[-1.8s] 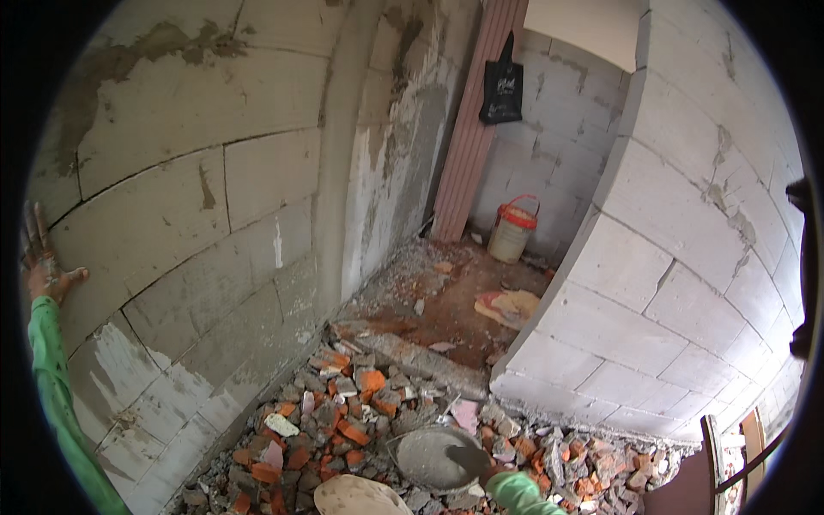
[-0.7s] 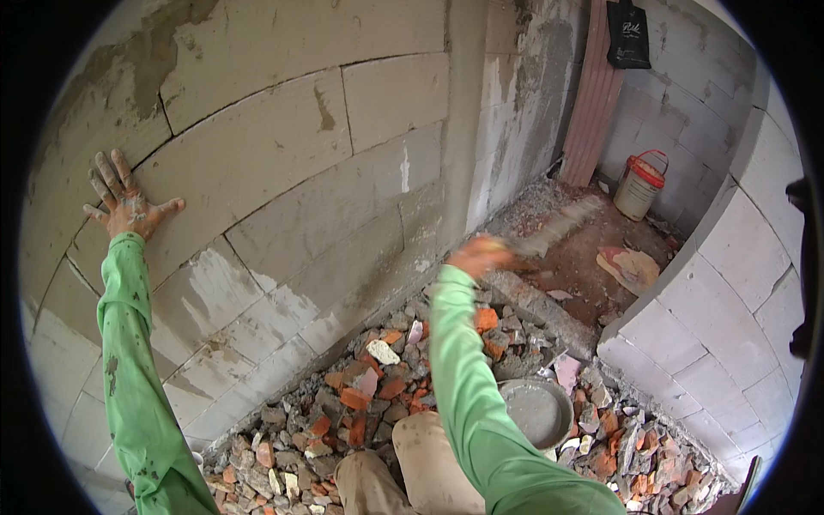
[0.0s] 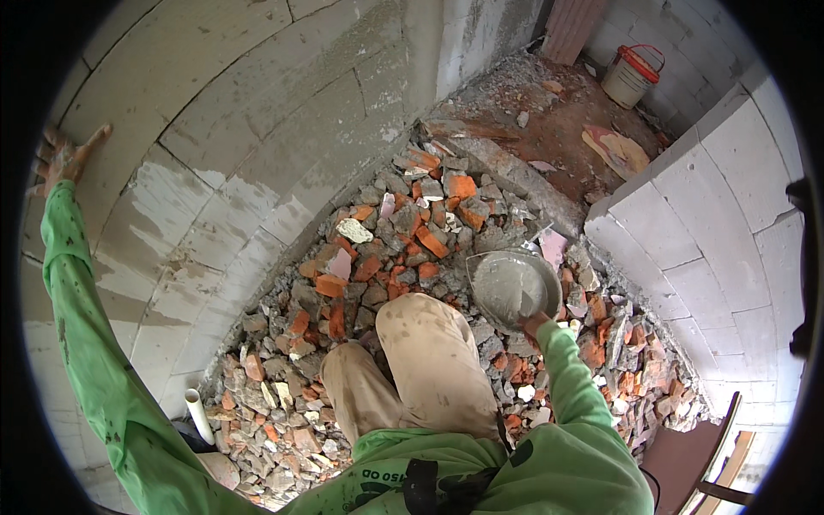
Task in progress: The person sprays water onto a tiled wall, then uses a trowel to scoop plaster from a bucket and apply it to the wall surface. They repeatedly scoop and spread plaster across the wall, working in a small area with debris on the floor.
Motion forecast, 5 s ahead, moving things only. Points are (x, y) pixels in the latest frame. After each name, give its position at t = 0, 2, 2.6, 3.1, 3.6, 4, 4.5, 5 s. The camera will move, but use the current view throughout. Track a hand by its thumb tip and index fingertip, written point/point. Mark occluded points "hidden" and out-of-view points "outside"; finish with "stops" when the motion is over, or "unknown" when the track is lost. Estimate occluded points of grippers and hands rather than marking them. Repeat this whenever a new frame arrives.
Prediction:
wooden-handled trowel: (528, 301) (569, 220) (454, 228) (528, 312) (550, 214) (343, 149) (535, 304) (560, 247)
right hand: (518, 327)/(526, 333) (561, 242)/(551, 239) (462, 275)/(466, 258) (529, 321)/(527, 335) (521, 223)/(525, 217) (331, 200)/(337, 184) (531, 324)/(537, 312) (573, 272)/(558, 278)

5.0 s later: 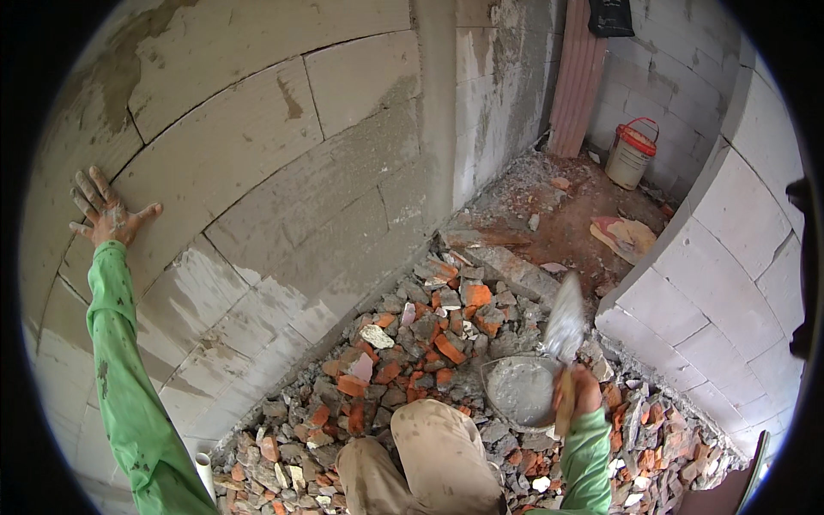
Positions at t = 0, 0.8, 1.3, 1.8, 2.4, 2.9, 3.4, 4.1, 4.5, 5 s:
wooden-handled trowel: (564, 349) (421, 346) (541, 401) (596, 305) (367, 314) (534, 399) (566, 326) (360, 291) (550, 396) (536, 386)
right hand: (577, 369)/(563, 377) (431, 376)/(432, 348) (533, 426)/(533, 427) (594, 333)/(579, 319) (376, 350)/(387, 315) (529, 415)/(537, 422) (574, 347)/(558, 347) (370, 331)/(381, 293) (542, 416)/(548, 408) (542, 393)/(531, 405)

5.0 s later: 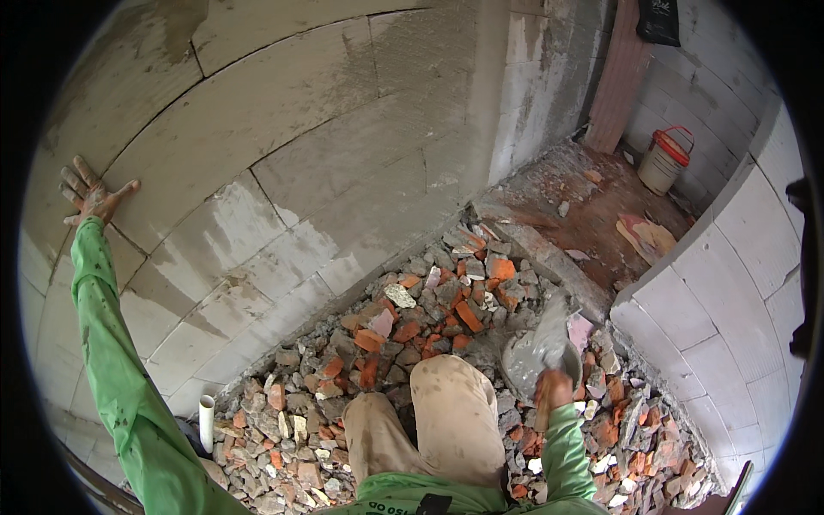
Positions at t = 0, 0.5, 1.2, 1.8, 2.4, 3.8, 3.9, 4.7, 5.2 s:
grey mortar bucket: (539, 366) (539, 366) (539, 366) (539, 366) (539, 366) (473, 442) (466, 452) hidden (550, 479)
wooden-handled trowel: (550, 360) (462, 189) (560, 377) (600, 285) (357, 252) hidden hidden (727, 280) (551, 427)
right hand: (554, 368)/(542, 379) (398, 208)/(425, 199) (553, 396)/(565, 390) (595, 306)/(584, 302) (355, 285)/(366, 261) (628, 463)/(626, 465) (633, 464)/(630, 467) (795, 340)/(751, 310) (616, 445)/(619, 412)

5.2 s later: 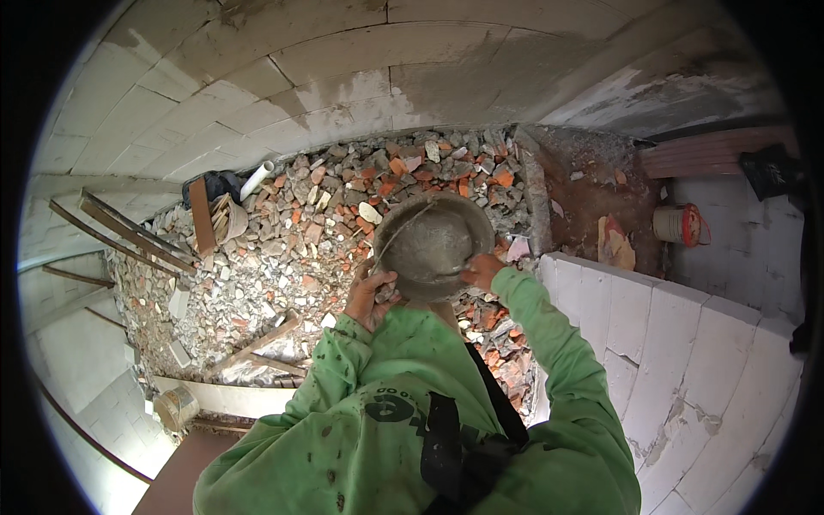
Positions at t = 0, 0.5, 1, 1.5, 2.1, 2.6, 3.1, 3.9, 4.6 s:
grey mortar bucket: (434, 246) (416, 231) (409, 229) (420, 233) (443, 250) (438, 255) (425, 248) (409, 223) (422, 239)
wooden-handled trowel: (448, 257) (460, 253) (729, 218) (506, 145) (465, 265) (460, 269) (441, 274) (693, 236) (494, 244)
left hand: (388, 273)/(376, 261) (365, 263)/(361, 266) (352, 258)/(345, 267) (367, 261)/(361, 258) (396, 277)/(386, 259) (395, 287)/(385, 266) (378, 279)/(367, 259) (354, 250)/(346, 259) (378, 268)/(366, 249)
right hand: (459, 277)/(471, 275) (478, 285)/(478, 294) (706, 179)/(708, 182) (489, 194)/(503, 167) (493, 276)/(495, 271) (474, 299)/(483, 295) (460, 308)/(462, 303) (662, 210)/(664, 202) (500, 273)/(509, 263)

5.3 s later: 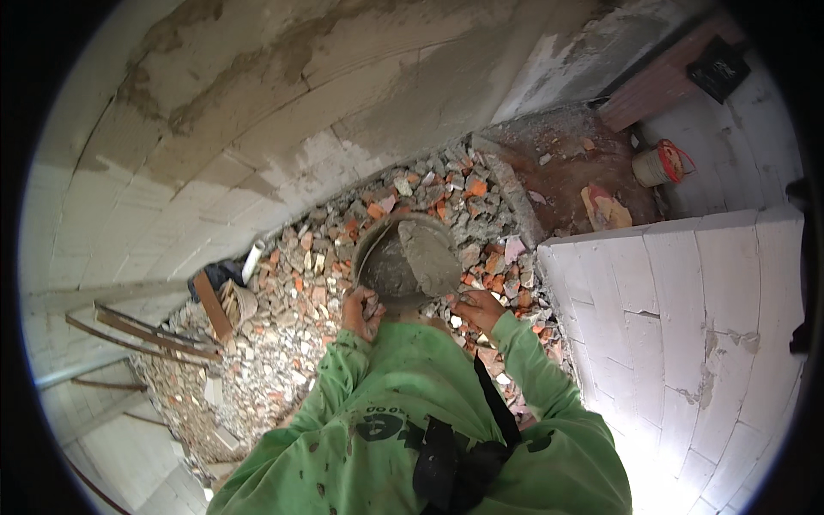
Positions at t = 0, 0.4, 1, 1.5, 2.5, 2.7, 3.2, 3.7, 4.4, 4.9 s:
grey mortar bucket: (404, 261) (389, 266) (386, 266) (411, 279) (384, 265) (388, 265) (416, 280) (397, 267) (391, 266) (417, 280)
wooden-handled trowel: (443, 277) (616, 177) (399, 201) (433, 294) outside (374, 147) (438, 297) (524, 178) (359, 112) (445, 286)
left hand: (367, 289)/(361, 298) (348, 298)/(342, 307) (354, 300)/(348, 299) (372, 311)/(362, 298) (344, 297)/(340, 307) (352, 296)/(347, 302) (379, 309)/(369, 299) (355, 298)/(356, 307) (353, 295)/(352, 304) (380, 313)/(366, 297)
right hand: (456, 303)/(457, 305) (574, 177)/(571, 172) (414, 248)/(419, 228) (449, 310)/(458, 318) outside (385, 200)/(389, 165) (452, 318)/(460, 310) (530, 214)/(514, 211) (364, 160)/(371, 122) (458, 304)/(467, 297)

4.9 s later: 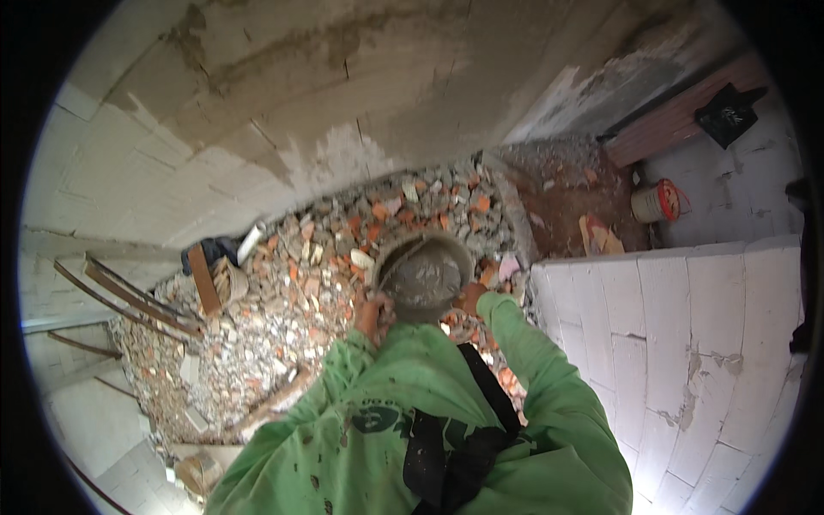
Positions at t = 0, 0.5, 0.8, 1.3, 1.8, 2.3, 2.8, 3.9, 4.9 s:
grey mortar bucket: (424, 274) (407, 252) (400, 250) (399, 246) (428, 275) (417, 258) (391, 258) (440, 284) (396, 246)
wooden-handled trowel: (447, 286) (477, 239) (724, 96) (479, 49) (440, 288) (479, 259) (630, 109) (460, 295) (619, 117)
left hand: (384, 301)/(370, 286) (368, 277)/(365, 284) (358, 275)/(351, 279) (360, 269)/(354, 277) (391, 294)/(383, 285) (377, 277)/(370, 284) (348, 278)/(340, 289) (401, 311)/(389, 295) (353, 267)/(353, 274)
right hand: (458, 305)/(466, 300) (491, 262)/(483, 271) (699, 96)/(691, 84) (466, 86)/(482, 58) (448, 298)/(458, 294) (481, 280)/(475, 288) (592, 79)/(608, 89) (481, 308)/(490, 300) (616, 156)/(599, 138)

